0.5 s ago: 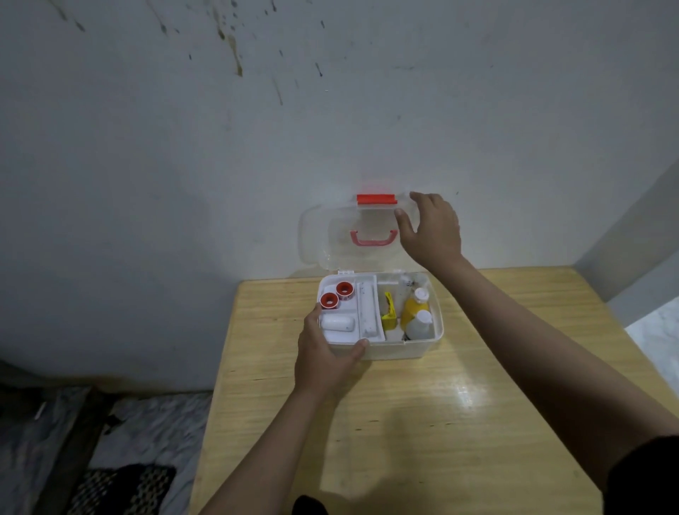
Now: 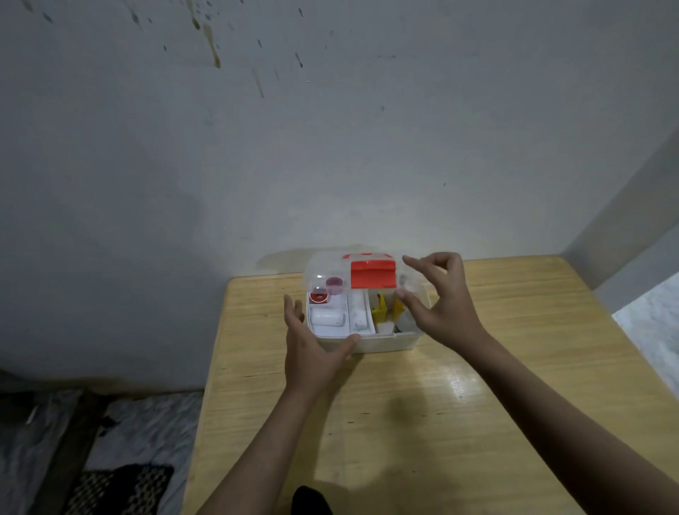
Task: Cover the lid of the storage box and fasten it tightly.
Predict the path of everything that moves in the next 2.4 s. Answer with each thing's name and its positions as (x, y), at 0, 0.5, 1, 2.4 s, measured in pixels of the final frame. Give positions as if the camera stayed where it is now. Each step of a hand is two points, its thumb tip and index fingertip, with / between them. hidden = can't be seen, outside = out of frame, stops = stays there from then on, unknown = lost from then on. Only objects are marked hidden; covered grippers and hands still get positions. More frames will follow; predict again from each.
clear plastic storage box with red handle and latch: (366, 305) (370, 308) (369, 310) (364, 280)
left hand: (360, 338)/(289, 292) (343, 320)/(327, 299) (338, 321)/(327, 301) (340, 286)/(329, 270)
right hand: (397, 291)/(405, 259) (399, 332)/(401, 311) (386, 328)/(400, 305) (373, 305)/(383, 266)

